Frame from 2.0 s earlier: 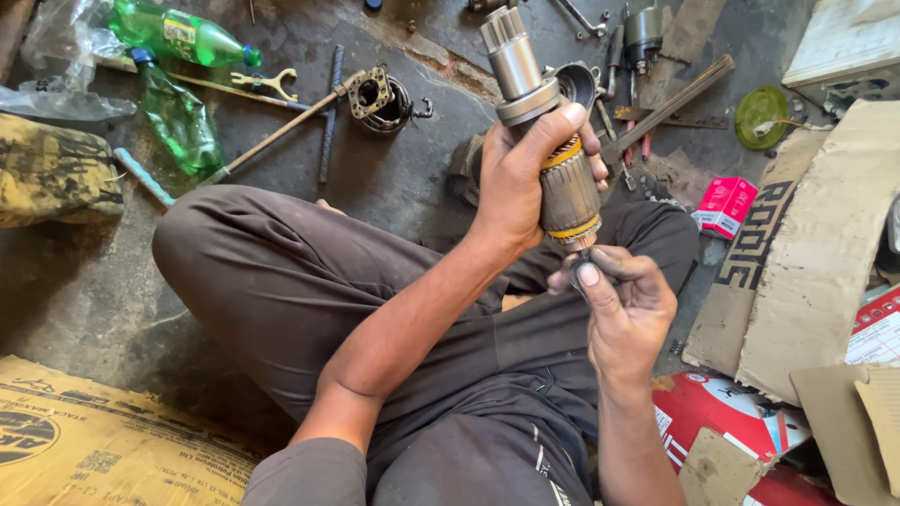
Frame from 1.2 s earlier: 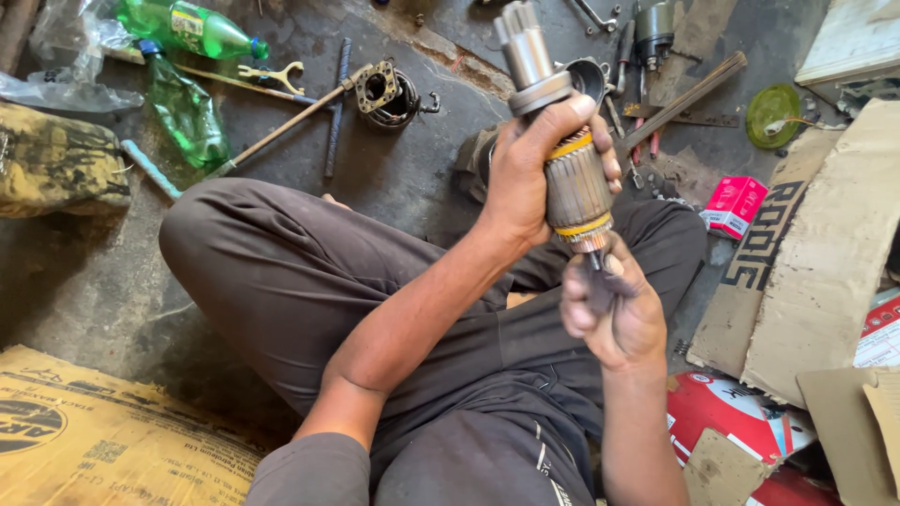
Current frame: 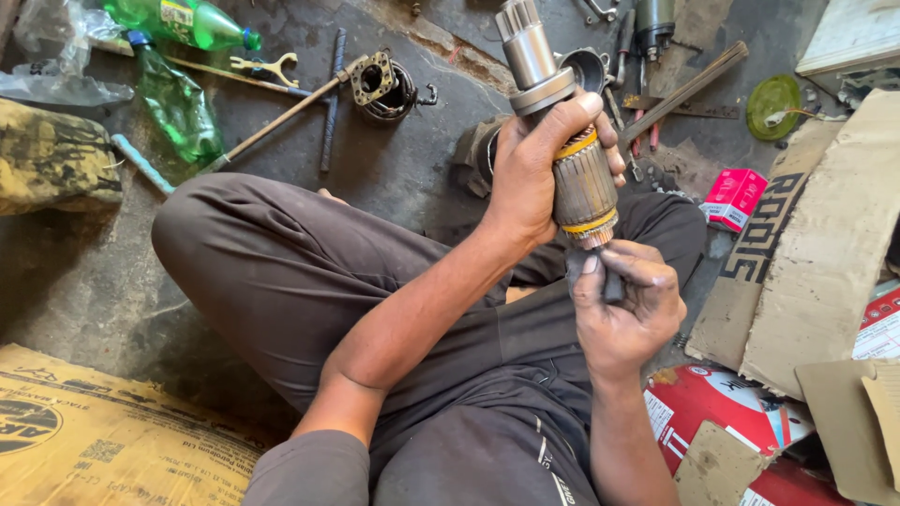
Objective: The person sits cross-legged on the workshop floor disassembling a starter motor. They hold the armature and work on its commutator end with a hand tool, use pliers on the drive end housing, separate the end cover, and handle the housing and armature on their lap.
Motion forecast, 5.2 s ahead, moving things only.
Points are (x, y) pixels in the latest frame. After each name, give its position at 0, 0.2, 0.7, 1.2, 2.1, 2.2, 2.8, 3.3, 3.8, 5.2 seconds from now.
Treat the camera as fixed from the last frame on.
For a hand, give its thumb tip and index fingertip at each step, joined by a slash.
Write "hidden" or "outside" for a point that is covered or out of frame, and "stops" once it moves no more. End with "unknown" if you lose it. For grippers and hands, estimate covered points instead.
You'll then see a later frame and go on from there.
small piece of sandpaper: (588, 273) (579, 279) (583, 280) (581, 272) (588, 275) (585, 279) (616, 278) (586, 271) (587, 268) (580, 275)
left hand: (584, 99)/(596, 121) (593, 107)/(604, 131) (588, 102)/(600, 133) (570, 91)/(584, 114) (587, 101)/(600, 130) (588, 103)/(600, 132) (574, 94)/(587, 113) (575, 98)/(587, 104) (578, 94)/(589, 115) (578, 103)/(586, 115)
right hand: (592, 263)/(614, 264) (598, 258)/(620, 270) (606, 268)/(635, 260) (613, 259)/(613, 255) (586, 272)/(607, 275) (593, 257)/(611, 259) (617, 254)/(594, 244) (597, 256)/(623, 258) (598, 265)/(606, 252) (580, 277)/(603, 280)

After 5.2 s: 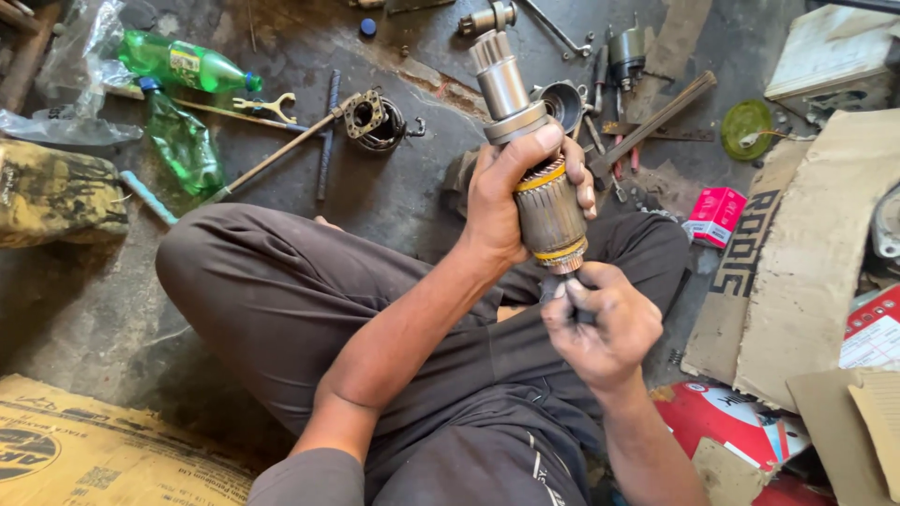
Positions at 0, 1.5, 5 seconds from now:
starter motor armature: (536, 170) (472, 132) (479, 238)
left hand: (547, 134)/(556, 145) (476, 91)/(483, 104) unknown
right hand: (563, 294)/(585, 297) (610, 136)/(625, 117) (473, 265)/(463, 242)

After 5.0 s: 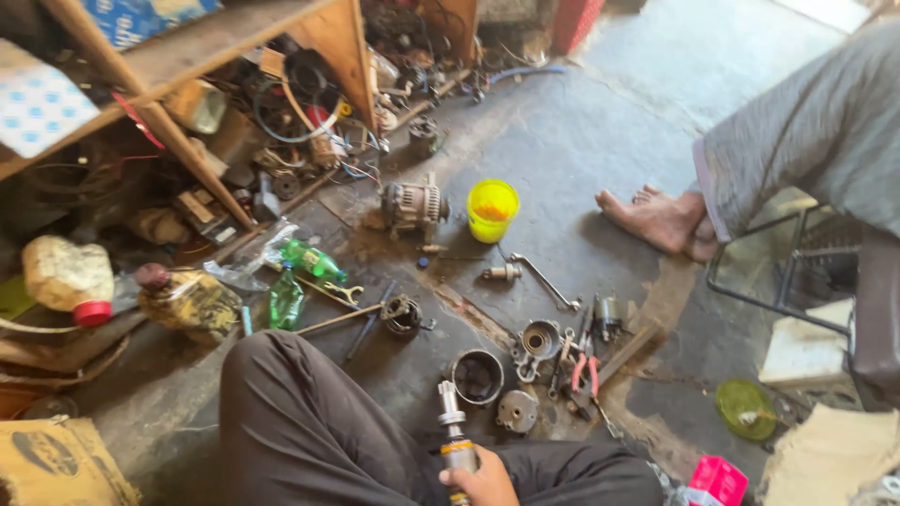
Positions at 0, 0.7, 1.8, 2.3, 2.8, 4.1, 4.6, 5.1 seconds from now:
starter motor armature: (457, 447) (504, 331) (426, 294) (411, 303) (417, 323) (475, 461) (465, 445) (461, 445)
large steel pliers: hidden (500, 452) (546, 417) (494, 388) (511, 394) (514, 480) (510, 459) (504, 461)
right hand: (442, 471)/(445, 449) (525, 368)/(537, 354) (531, 457)/(538, 439) (477, 453)/(492, 405) (475, 411)/(485, 403) outside/(577, 486) (557, 502)/(562, 472) (552, 502)/(556, 473)

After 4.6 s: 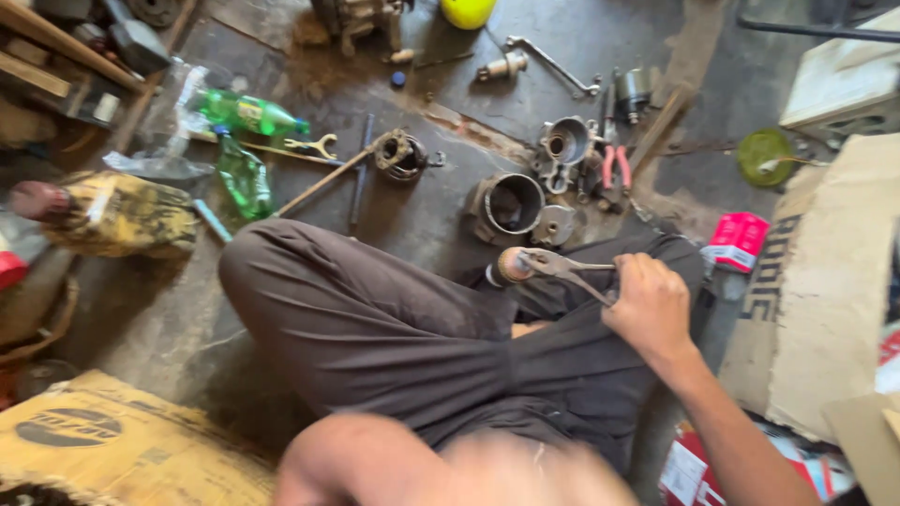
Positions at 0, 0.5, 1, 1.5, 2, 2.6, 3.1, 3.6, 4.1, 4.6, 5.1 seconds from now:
starter motor armature: (509, 267) (507, 268) (516, 268) (595, 257) (570, 405) (490, 167) (485, 186) (482, 198) (481, 189) (480, 183) (499, 245)
large steel pliers: (570, 270) (565, 273) (569, 276) (683, 284) (643, 244) (600, 176) (572, 209) (549, 227) (541, 212) (550, 190) (566, 245)
left hand: outside outside (538, 271)/(528, 246) (615, 256)/(620, 222) (534, 445)/(618, 435) (503, 181)/(499, 144) (500, 197)/(496, 164) (501, 205)/(493, 167) (499, 199)/(489, 154) (499, 188)/(490, 148) (514, 258)/(527, 224)
right hand: (616, 293)/(619, 266) (613, 294)/(614, 268) (629, 304)/(628, 266) (712, 305)/(746, 261) (699, 202)/(708, 191) (580, 189)/(578, 146) (600, 269)/(594, 224) (582, 280)/(572, 226) (568, 272)/(564, 224) (573, 205)/(582, 170) (604, 251)/(617, 220)

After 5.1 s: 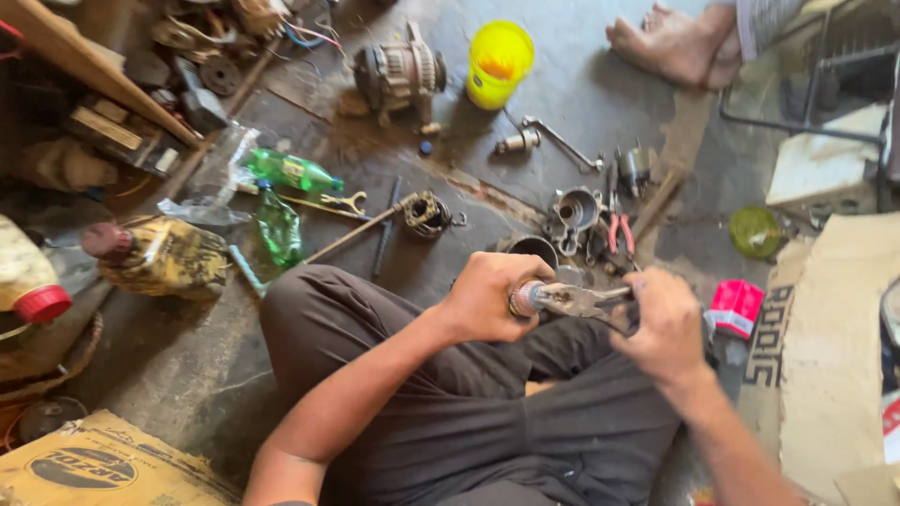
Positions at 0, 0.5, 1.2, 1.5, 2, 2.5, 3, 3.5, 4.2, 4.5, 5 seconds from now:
starter motor armature: (523, 299) (540, 343) (533, 336) (555, 437) (505, 290) (547, 497) (505, 287) (536, 502) (553, 343) (547, 505) (483, 334)
large steel pliers: (584, 302) (600, 316) (601, 370) (624, 405) (589, 324) (642, 446) (577, 329) (622, 449) (604, 364) (617, 461) (566, 375)
left hand: (536, 312)/(549, 282) (547, 378)/(568, 341) (560, 353)/(564, 324) (533, 476)/(578, 460) (544, 296)/(550, 275) outside (545, 294)/(549, 271) outside (554, 373)/(557, 341) outside (532, 341)/(526, 324)
right hand: (616, 310)/(628, 281) (622, 287)/(620, 263) (604, 416)/(620, 391) (642, 356)/(638, 324) (586, 374)/(605, 344) (645, 370)/(639, 340) (568, 386)/(579, 368) (633, 372)/(629, 343) (608, 391)/(617, 362) (627, 366)/(633, 349) (584, 449)/(586, 406)

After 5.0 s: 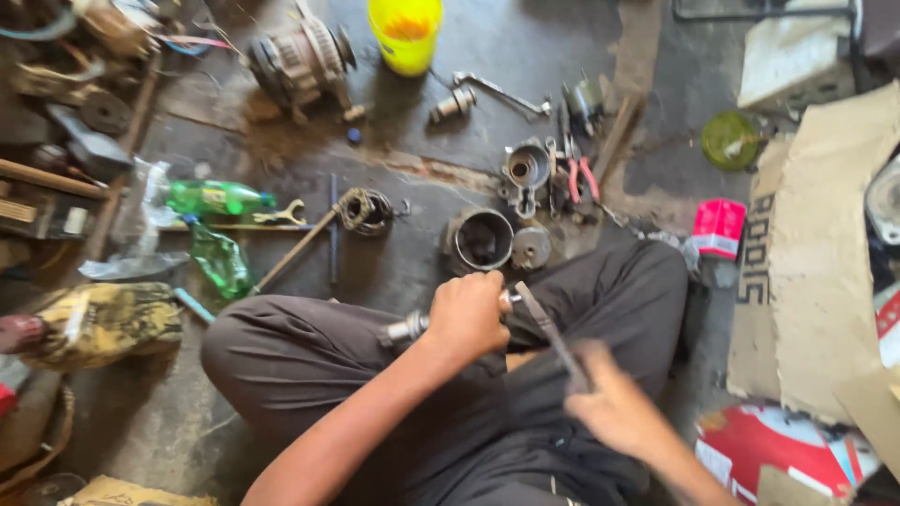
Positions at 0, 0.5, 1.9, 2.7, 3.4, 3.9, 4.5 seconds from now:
starter motor armature: (453, 318) (506, 327) (497, 345) (501, 351) (526, 449) (496, 332) (513, 450)
large steel pliers: (551, 335) (586, 336) (558, 350) (561, 352) (601, 403) (567, 344) (588, 399)
left hand: (504, 313)/(494, 297) (523, 348)/(519, 319) (531, 356)/(511, 334) (520, 357)/(504, 328) (526, 499)/(581, 455) (511, 343)/(514, 311) (504, 493)/(531, 453)
right hand: (580, 404)/(576, 360) (621, 386)/(600, 347) (604, 400)/(575, 353) (593, 381)/(593, 347) (608, 322)/(608, 290) (576, 390)/(579, 361) (596, 316)/(585, 297)

